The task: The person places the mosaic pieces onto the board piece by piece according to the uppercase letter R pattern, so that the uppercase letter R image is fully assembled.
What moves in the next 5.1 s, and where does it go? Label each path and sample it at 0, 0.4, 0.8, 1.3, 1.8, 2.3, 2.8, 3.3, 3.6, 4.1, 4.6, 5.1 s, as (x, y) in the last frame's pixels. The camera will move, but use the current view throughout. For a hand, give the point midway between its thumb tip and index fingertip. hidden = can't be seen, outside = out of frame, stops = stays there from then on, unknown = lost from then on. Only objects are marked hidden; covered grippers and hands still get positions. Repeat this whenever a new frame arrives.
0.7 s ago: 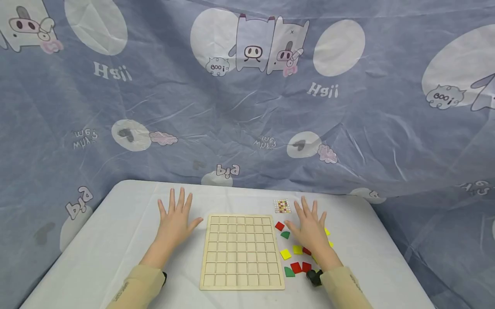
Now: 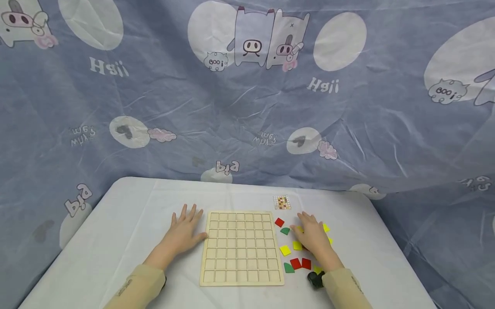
yellow square tile: hidden hidden (299, 229) (295, 224) (242, 220) (233, 225) stops
red square tile: (279, 222) (279, 222) (279, 222) (279, 222) (279, 222) (279, 222) (279, 222) (280, 221) (281, 219) (279, 214) (245, 220) (242, 224)
left hand: (210, 223) (214, 237) (215, 244) stops
right hand: (301, 221) (303, 227) (306, 231) (299, 226) (248, 220) (238, 223) (252, 217) (288, 220) (286, 222) (282, 218) (251, 220) (247, 223)

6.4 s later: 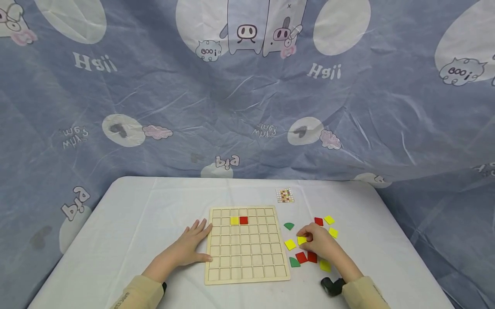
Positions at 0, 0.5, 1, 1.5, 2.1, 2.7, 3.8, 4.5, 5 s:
yellow square tile: (302, 240) (296, 234) (266, 219) (253, 220) stops
green quarter-circle tile: (289, 226) (289, 226) (289, 226) (289, 226) (289, 226) (289, 226) (277, 219) (261, 220) (261, 220)
right hand: (305, 243) (298, 236) (272, 218) (258, 219) (270, 215) (306, 222) (284, 219) (266, 219) (268, 218)

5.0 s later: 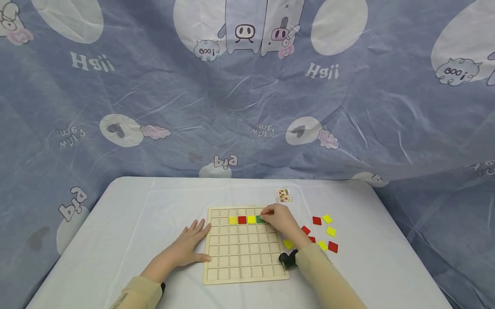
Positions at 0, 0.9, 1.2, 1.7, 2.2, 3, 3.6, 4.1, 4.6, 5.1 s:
red square tile: (306, 230) (306, 230) (305, 229) (300, 228) (271, 223) (262, 228) stops
green quarter-circle tile: (292, 261) (292, 261) (292, 261) (292, 261) (292, 261) (292, 261) (292, 261) (292, 261) (292, 260) (283, 242)
right hand: (266, 218) (307, 230) (309, 231) (305, 230) (277, 224) (268, 228) (289, 230) (295, 256) (294, 266) (287, 245)

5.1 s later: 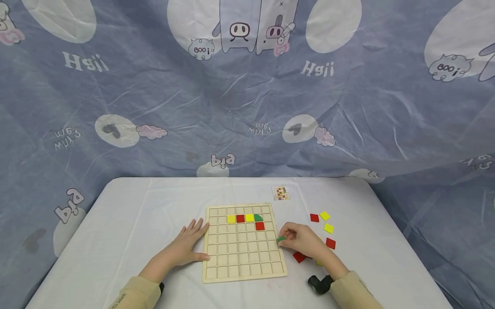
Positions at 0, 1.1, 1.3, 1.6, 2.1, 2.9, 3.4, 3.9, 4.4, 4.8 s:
green quarter-circle tile: (281, 239) (260, 235) stops
yellow square tile: (286, 241) (286, 241) (286, 241) (286, 241) (286, 241) (285, 239) (254, 231) (251, 236) stops
right hand: (285, 242) (266, 234) (267, 235) (268, 236) (285, 233) (289, 240) (260, 231) (256, 234) (273, 226) (306, 226)

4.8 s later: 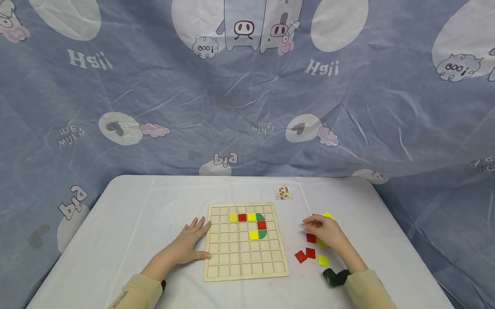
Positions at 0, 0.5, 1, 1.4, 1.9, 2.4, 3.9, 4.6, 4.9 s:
red square tile: (311, 238) (311, 237) (290, 227) (254, 231) (244, 236) stops
yellow square tile: (322, 244) (322, 244) (322, 244) (322, 244) (322, 244) (322, 244) (307, 235) (247, 230) (235, 234)
right hand: (309, 227) (315, 239) (294, 230) (259, 231) (249, 235) (258, 230) (311, 237) (251, 230) (240, 232)

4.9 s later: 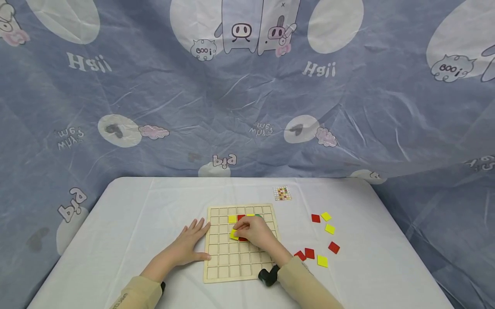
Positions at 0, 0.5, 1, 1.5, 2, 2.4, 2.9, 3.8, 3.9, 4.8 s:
red square tile: (316, 218) (316, 218) (316, 218) (316, 218) (316, 218) (308, 214) (263, 214) (233, 228) stops
right hand: (239, 233) (238, 235) (262, 219) (315, 214) (320, 221) (312, 217) (267, 215) (238, 226) (238, 226) (274, 224)

